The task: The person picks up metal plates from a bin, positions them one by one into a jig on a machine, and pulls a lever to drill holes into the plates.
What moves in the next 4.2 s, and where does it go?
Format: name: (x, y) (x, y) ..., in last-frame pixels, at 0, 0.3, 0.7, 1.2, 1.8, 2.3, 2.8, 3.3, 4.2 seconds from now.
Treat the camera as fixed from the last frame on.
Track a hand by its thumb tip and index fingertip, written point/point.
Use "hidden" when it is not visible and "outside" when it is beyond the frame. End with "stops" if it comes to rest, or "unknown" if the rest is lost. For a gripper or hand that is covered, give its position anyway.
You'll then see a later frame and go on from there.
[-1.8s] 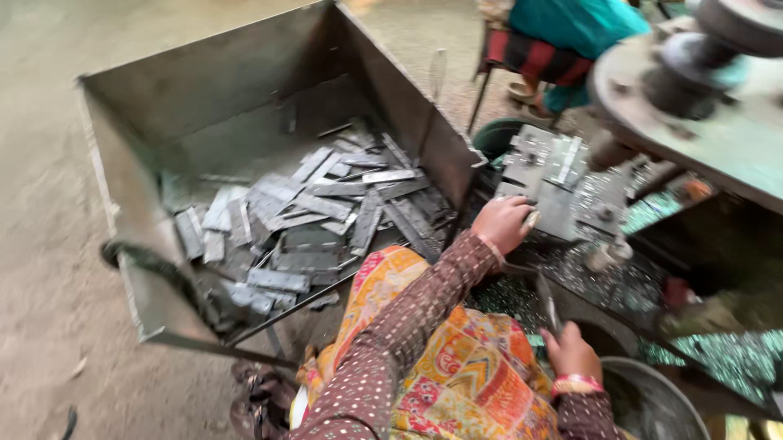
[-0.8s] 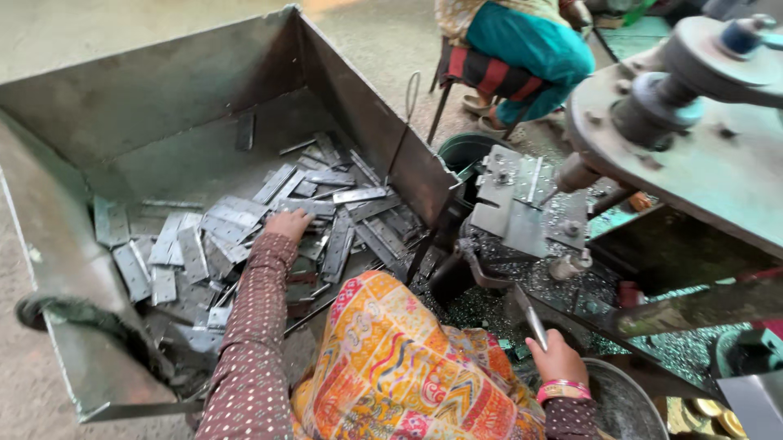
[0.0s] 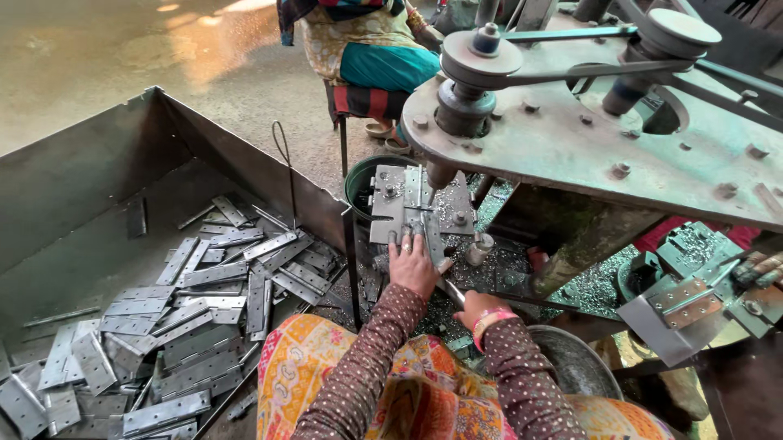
steel hinge plate: (418, 188) (418, 179) (422, 174) (420, 174) (418, 167) hidden hidden hidden hidden
steel hinge plate: (425, 237) (424, 224) (427, 222) (427, 221) (422, 214) (422, 194) (422, 188) (424, 219) (412, 222)
left hand: (451, 261)/(419, 244) (431, 234)/(418, 219) (425, 246)/(419, 230) (424, 248)/(419, 244) (420, 234)/(425, 204) (422, 232)/(418, 233) (413, 224)/(412, 226) (419, 249)/(412, 247) (421, 243)/(398, 220)
right hand: (455, 316)/(472, 309) (456, 324)/(466, 319) (456, 311)/(472, 311) (457, 312)/(470, 313) (452, 319)/(469, 324) (452, 316)/(468, 317) (452, 314)/(471, 318) (460, 285)/(475, 286) (465, 276)/(479, 278)

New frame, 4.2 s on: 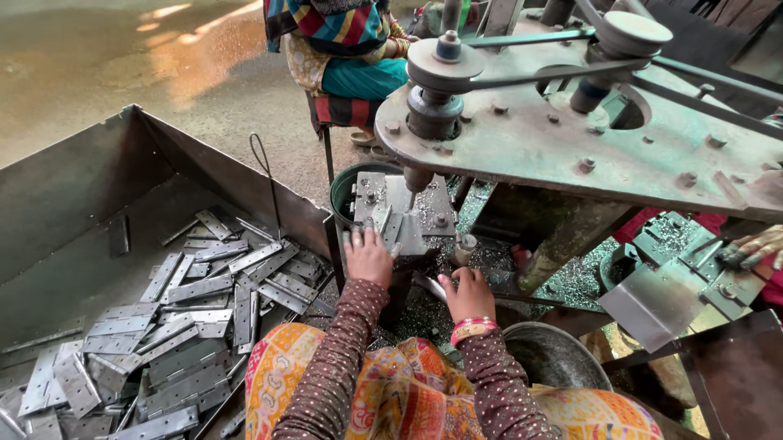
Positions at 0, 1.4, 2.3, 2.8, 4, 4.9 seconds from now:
metal drill press lever: (432, 286) (429, 288) (432, 300) (439, 302) (446, 290) (436, 301)
steel hinge plate: (387, 227) (401, 219) (400, 202) (392, 190) stops
steel hinge plate: hidden hidden hidden hidden (209, 310) (371, 207)
left hand: (399, 248)/(375, 227) (400, 245)/(394, 244) (398, 234)/(396, 223) (390, 231)/(389, 225) (234, 320)/(229, 314) (367, 196)/(367, 198)
right hand: (442, 279)/(457, 280) (440, 315)/(457, 312) (432, 319)/(451, 322) (441, 326)/(462, 328) (455, 315)/(477, 312) (437, 323)/(455, 321)

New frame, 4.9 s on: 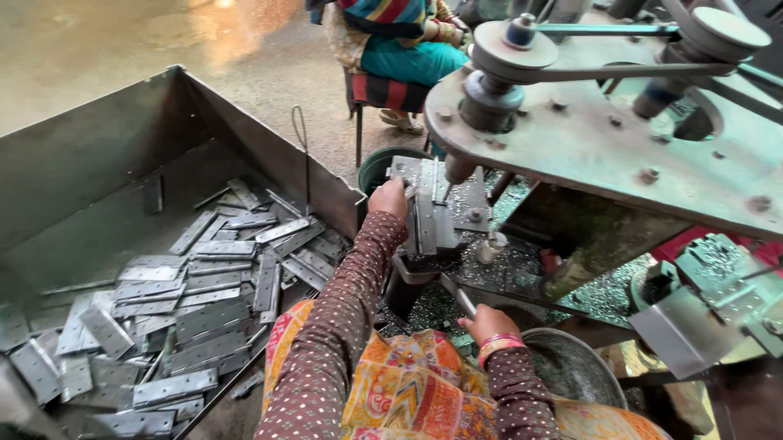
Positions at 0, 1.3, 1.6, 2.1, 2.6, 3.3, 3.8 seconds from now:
metal drill press lever: (461, 298) (460, 301) (458, 294) (458, 289) (459, 291) (471, 284) (463, 286)
steel hinge plate: (433, 181) (444, 170) (436, 166) hidden hidden hidden hidden
steel hinge plate: (405, 196) (442, 217) (436, 207) (438, 193) (437, 187) (452, 242) (435, 222)
left hand: (402, 184)/(401, 185) (439, 238)/(434, 224) (434, 234)/(428, 225) (436, 229)/(433, 224) (430, 219)/(429, 219) (439, 264)/(440, 250) (436, 241)/(439, 212)
right hand: (461, 321)/(479, 321) (464, 327)/(480, 328) (457, 321)/(473, 324) (463, 319)/(477, 321) (466, 320)/(482, 320) (483, 272)/(503, 269) (480, 274)/(501, 273)

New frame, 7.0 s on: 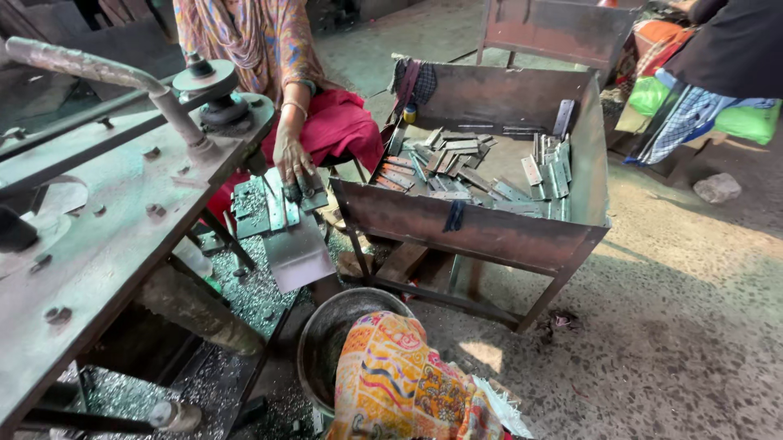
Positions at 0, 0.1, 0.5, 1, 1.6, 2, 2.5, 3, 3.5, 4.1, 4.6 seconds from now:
metal drill press lever: hidden hidden (274, 412) (268, 356) (252, 420) (249, 433) (237, 432) (237, 425) (240, 428) (232, 432) (238, 429)
right hand: (331, 431)/(338, 416) (332, 425)/(339, 410) (297, 413)/(306, 397) (291, 364)/(300, 339) (280, 422)/(284, 398) (276, 434)/(282, 412) (269, 433)/(279, 409) (273, 423)/(282, 404) (272, 427)/(280, 405) (269, 429)/(276, 407) (253, 430)/(274, 407)

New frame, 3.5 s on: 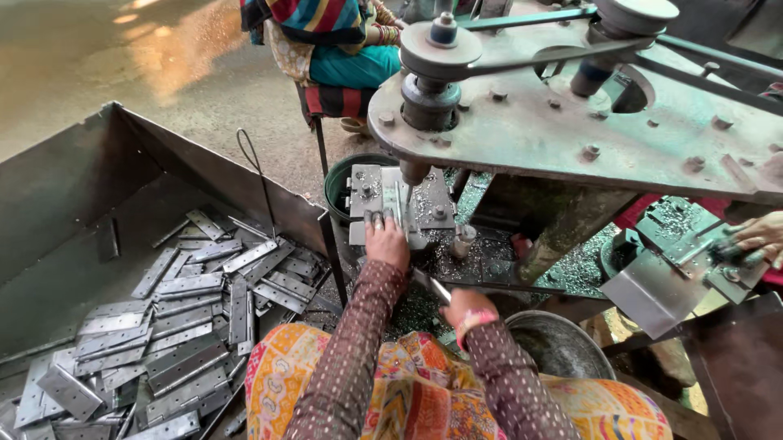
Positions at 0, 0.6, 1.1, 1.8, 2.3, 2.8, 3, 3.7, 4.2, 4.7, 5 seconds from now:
metal drill press lever: (433, 286) (430, 282) (437, 286) (438, 281) (434, 280) (432, 293) (435, 286) (434, 309) (433, 306) (436, 303) (442, 314)
steel hinge plate: (396, 198) (395, 189) (400, 190) (379, 236) (412, 237) (405, 226) (405, 221) (400, 210) (397, 197) (403, 193) (393, 189)
left hand: (399, 234)/(396, 226) (392, 224)/(391, 210) (397, 229)/(398, 225) (416, 224)/(413, 211) (417, 257)/(399, 234) (407, 246)/(397, 234) (401, 244)/(396, 231) (397, 239)/(393, 234) (402, 233)/(399, 226) (397, 227)/(396, 224) (391, 248)/(391, 246)
right hand: (444, 312)/(459, 309) (445, 311)/(458, 308) (441, 299)/(460, 307) (453, 266)/(467, 273) (441, 279)/(458, 285) (440, 319)/(454, 312) (444, 315)/(457, 314) (441, 327)/(455, 325) (440, 324)/(456, 322) (441, 328)/(457, 329) (445, 333)/(462, 331)

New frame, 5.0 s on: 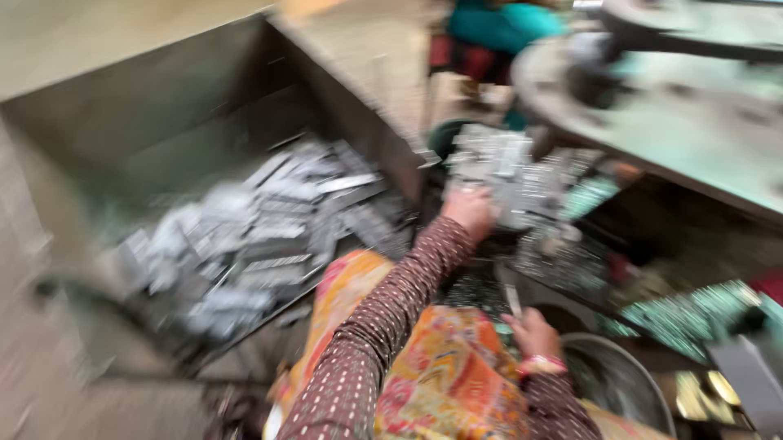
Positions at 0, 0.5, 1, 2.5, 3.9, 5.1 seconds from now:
metal drill press lever: (509, 293) (524, 278) (527, 273) (508, 263) stops
steel hinge plate: (509, 155) (509, 155) (509, 155) (512, 139) hidden hidden
steel hinge plate: hidden hidden (278, 270) (499, 184) (501, 171) (506, 158)
left hand: (484, 211)/(484, 209) (283, 295)/(280, 267) (292, 281)/(293, 273) (498, 198)/(491, 182) (491, 204)/(483, 201) (491, 190)/(487, 187)
right hand: (507, 312)/(525, 318) (530, 294)/(545, 296) (527, 294)/(546, 293) (504, 294)/(526, 293) (509, 282)/(526, 285) (501, 285)/(520, 292)

